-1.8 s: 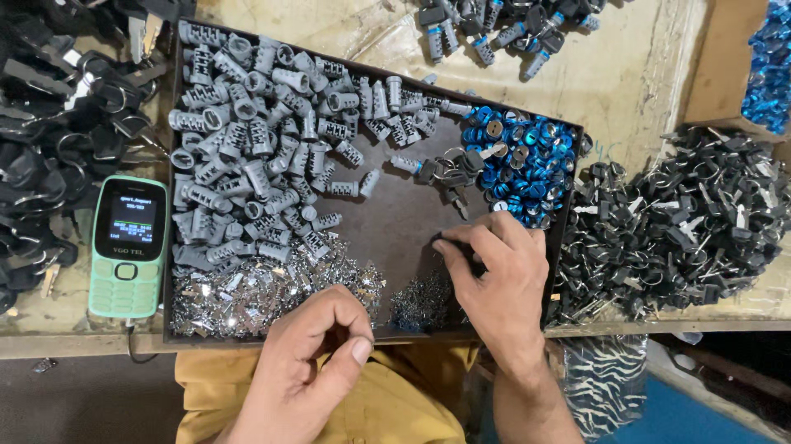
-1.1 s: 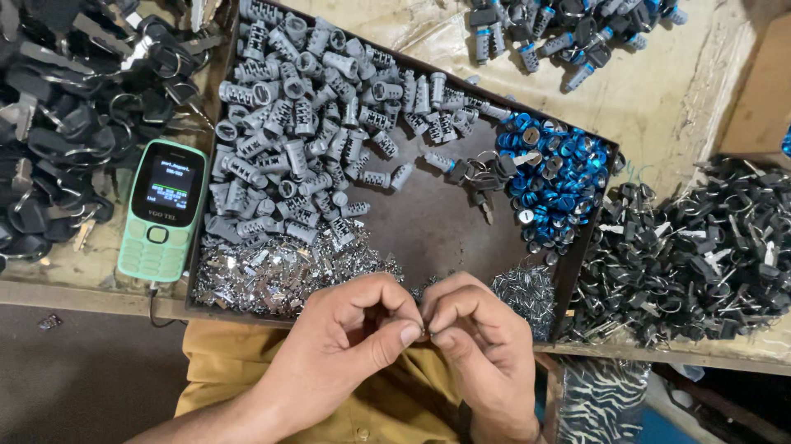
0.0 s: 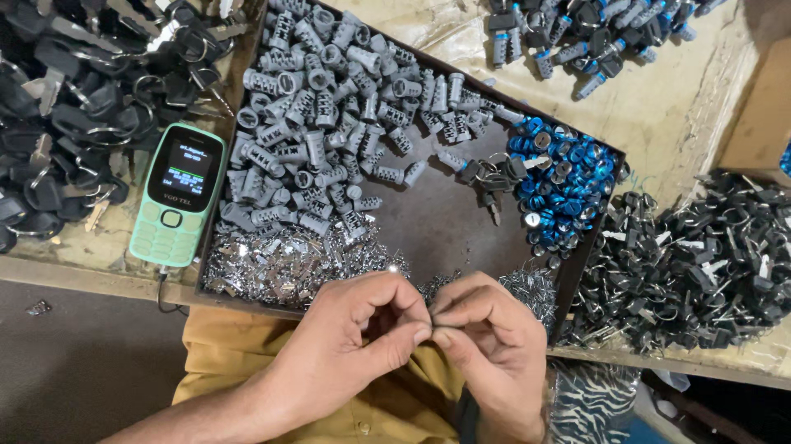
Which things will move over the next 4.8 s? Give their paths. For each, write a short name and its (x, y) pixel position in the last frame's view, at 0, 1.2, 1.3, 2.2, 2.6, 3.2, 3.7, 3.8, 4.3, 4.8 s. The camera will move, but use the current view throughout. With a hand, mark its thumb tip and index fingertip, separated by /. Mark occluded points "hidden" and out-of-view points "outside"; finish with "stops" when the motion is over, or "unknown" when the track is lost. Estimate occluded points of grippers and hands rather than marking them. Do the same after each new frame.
gray slotted lock cylinder: (389, 175) (389, 175) (389, 175) (389, 175) (389, 175) (390, 171) (443, 292) (461, 306) (438, 321) (428, 330)
left hand: (423, 333)/(410, 332) (450, 327)/(445, 335) (449, 325)/(446, 334) (452, 330)/(444, 335) (440, 319)/(433, 326) (405, 302)/(398, 312) (420, 315)/(407, 319) (420, 313)/(405, 319) (426, 318)/(412, 323) (425, 326)/(402, 322)
right hand: (440, 338)/(444, 321) (463, 338)/(479, 335) (462, 336)/(479, 333) (452, 337)/(480, 334) (451, 330)/(466, 324) (401, 176)/(394, 151) (436, 301)/(444, 276) (441, 313)/(458, 290) (444, 322)/(444, 305) (434, 332)/(441, 313)

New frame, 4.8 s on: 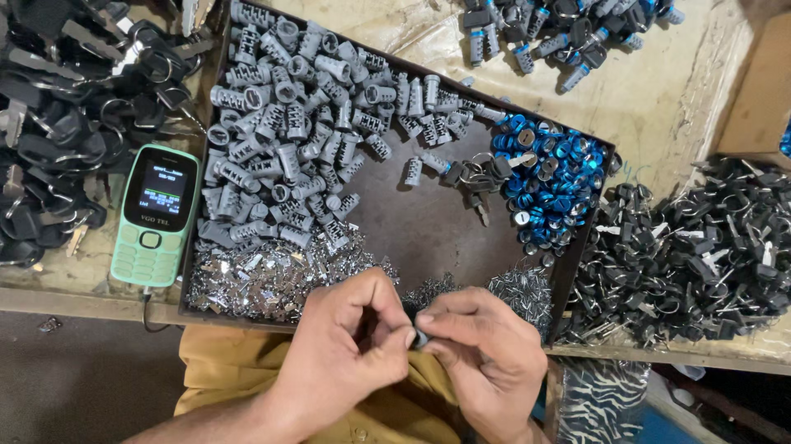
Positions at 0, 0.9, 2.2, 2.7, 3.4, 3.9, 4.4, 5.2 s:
bunch of black-headed keys on a ring: (480, 174) (480, 174) (480, 174) (478, 179) (463, 321) (507, 224) (463, 182) (463, 182)
gray slotted lock cylinder: (418, 337) hidden (397, 324) (377, 291) (383, 308) (449, 206) (410, 177) (410, 177)
blue metal lock cap: hidden hidden (403, 324) (387, 292) (399, 310) (467, 212) (426, 179) (426, 179)
left hand: (413, 333)/(390, 331) (383, 337)/(387, 321) (407, 336)/(400, 276) (379, 299)/(389, 287) (395, 309)/(404, 292) (383, 273)/(361, 214) (316, 305)/(310, 291) (382, 354)/(392, 320)
right hand: (423, 339)/(429, 319) (533, 138)/(540, 127) (399, 395)/(415, 327) (504, 208)/(479, 184) (454, 321)/(466, 304) (475, 215)/(491, 207) (375, 294)/(367, 269) (402, 326)/(405, 272)

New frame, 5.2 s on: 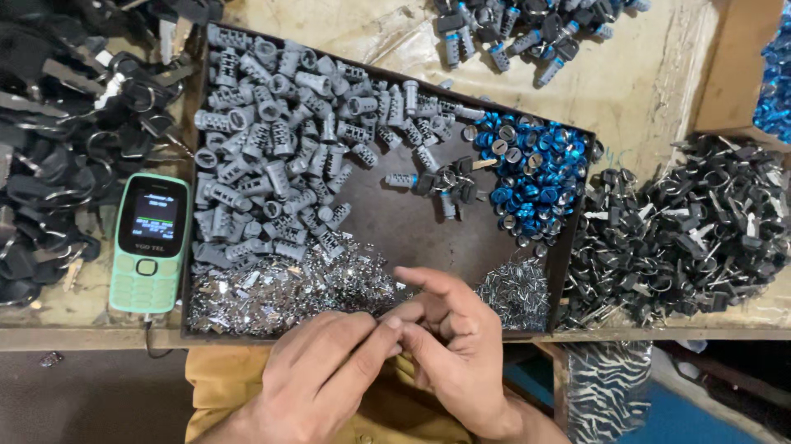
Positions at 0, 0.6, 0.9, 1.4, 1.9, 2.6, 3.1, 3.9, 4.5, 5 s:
left hand: (385, 357)/(392, 323) (421, 351)/(408, 358) (414, 362)/(415, 360) (392, 330)/(384, 333) (408, 339)/(397, 341) (421, 332)/(415, 343) (417, 325)/(414, 328) (442, 332)/(433, 343) (430, 329)/(428, 337) (428, 326)/(425, 336)
right hand: (403, 327)/(402, 274) (413, 360)/(439, 348) (414, 362)/(437, 348) (468, 272)/(462, 252) (475, 260)/(483, 257) (441, 336)/(441, 332) (470, 316)/(474, 290) (483, 338)/(484, 333) (441, 336)/(459, 333) (431, 335)/(452, 320)

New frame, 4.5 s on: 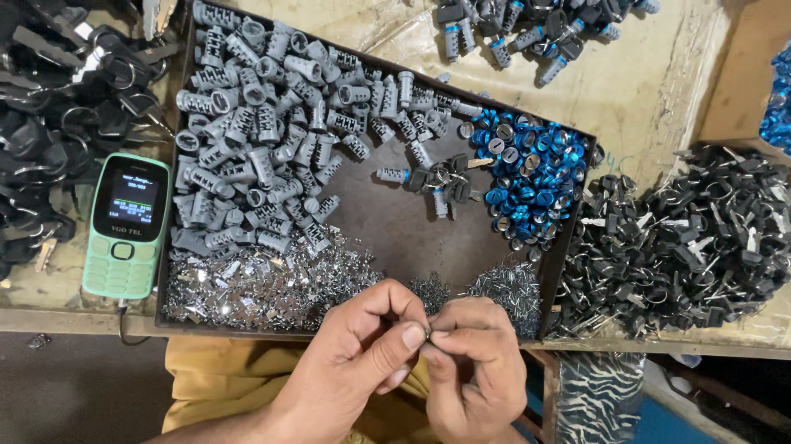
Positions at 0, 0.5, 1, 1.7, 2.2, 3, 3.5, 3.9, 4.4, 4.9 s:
gray slotted lock cylinder: hidden hidden (330, 193) (413, 327) (414, 331) (414, 324) hidden hidden hidden (416, 332)
left hand: (415, 329)/(413, 338) (413, 327)/(410, 337) (354, 310)/(348, 325) (388, 323)/(386, 335) (393, 322)/(385, 332) (402, 325)/(389, 336) (403, 339)/(402, 330) (363, 338)/(365, 324) (382, 344)/(381, 329) (408, 339)/(404, 332)
right hand: (426, 338)/(444, 335) (417, 336)/(439, 322) (335, 203)/(326, 180) (414, 328)/(419, 306) (407, 327)/(425, 311) (415, 324)/(435, 313) (391, 345)/(421, 322) (510, 200)/(515, 188) (499, 202)/(502, 188) (417, 347)/(423, 314)

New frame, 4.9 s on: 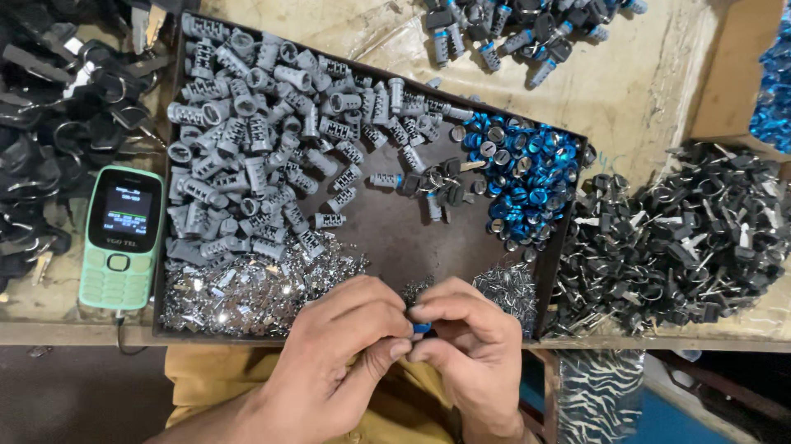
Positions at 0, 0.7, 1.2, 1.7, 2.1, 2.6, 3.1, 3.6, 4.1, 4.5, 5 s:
bunch of black-headed keys on a ring: (436, 181) (436, 181) (438, 181) (446, 259) (415, 342) (429, 351) (404, 326) (447, 331) (435, 341) (400, 345) (415, 255)
gray slotted lock cylinder: (412, 335) (400, 369) (359, 298) (357, 289) (361, 298) (367, 312) (372, 325) (366, 340) (376, 334) (384, 263) (391, 193)
blue metal lock cap: (421, 328) (410, 355) (370, 302) (372, 294) (376, 302) (382, 312) (388, 324) (376, 342) (389, 345) (387, 295) (384, 237)
left hand: (404, 343)/(400, 336) (403, 359)/(409, 296) (369, 309)/(369, 295) (363, 305)/(371, 285) (367, 324)/(384, 309) (360, 339)/(392, 327) (371, 334)/(386, 304) (364, 314)/(385, 319) (368, 337)/(392, 333) (382, 365)/(390, 341) (324, 303)/(316, 286)
right hand: (414, 350)/(419, 317) (379, 379)/(398, 329) (461, 170)/(457, 143) (470, 282)/(486, 263) (426, 346)/(440, 326) (433, 352)/(458, 344) (417, 319)/(396, 271) (377, 359)/(385, 312) (361, 388)/(408, 324) (397, 372)/(391, 304) (389, 206)/(390, 175)

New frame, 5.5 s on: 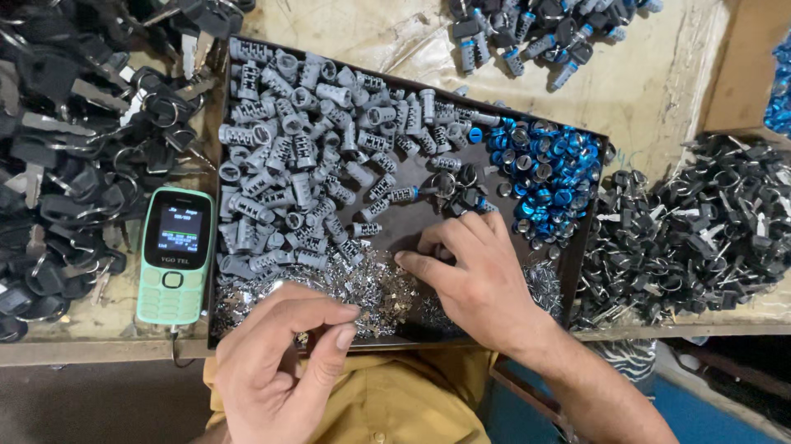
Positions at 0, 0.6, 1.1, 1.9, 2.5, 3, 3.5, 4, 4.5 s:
left hand: (351, 325)/(343, 309) (395, 346)/(389, 332) (405, 351)/(395, 330) (406, 358)/(394, 355) (434, 343)/(422, 345) (437, 348)/(438, 351) (434, 335)/(424, 341) (433, 323)/(430, 330) (423, 314)/(422, 322)
right hand: (432, 272)/(405, 260) (444, 265)/(442, 254) (432, 309)/(439, 297) (485, 258)/(479, 249) (459, 347)/(466, 333) (455, 333)/(471, 329) (452, 336)/(458, 325) (446, 322)/(457, 314) (434, 318)/(445, 310)

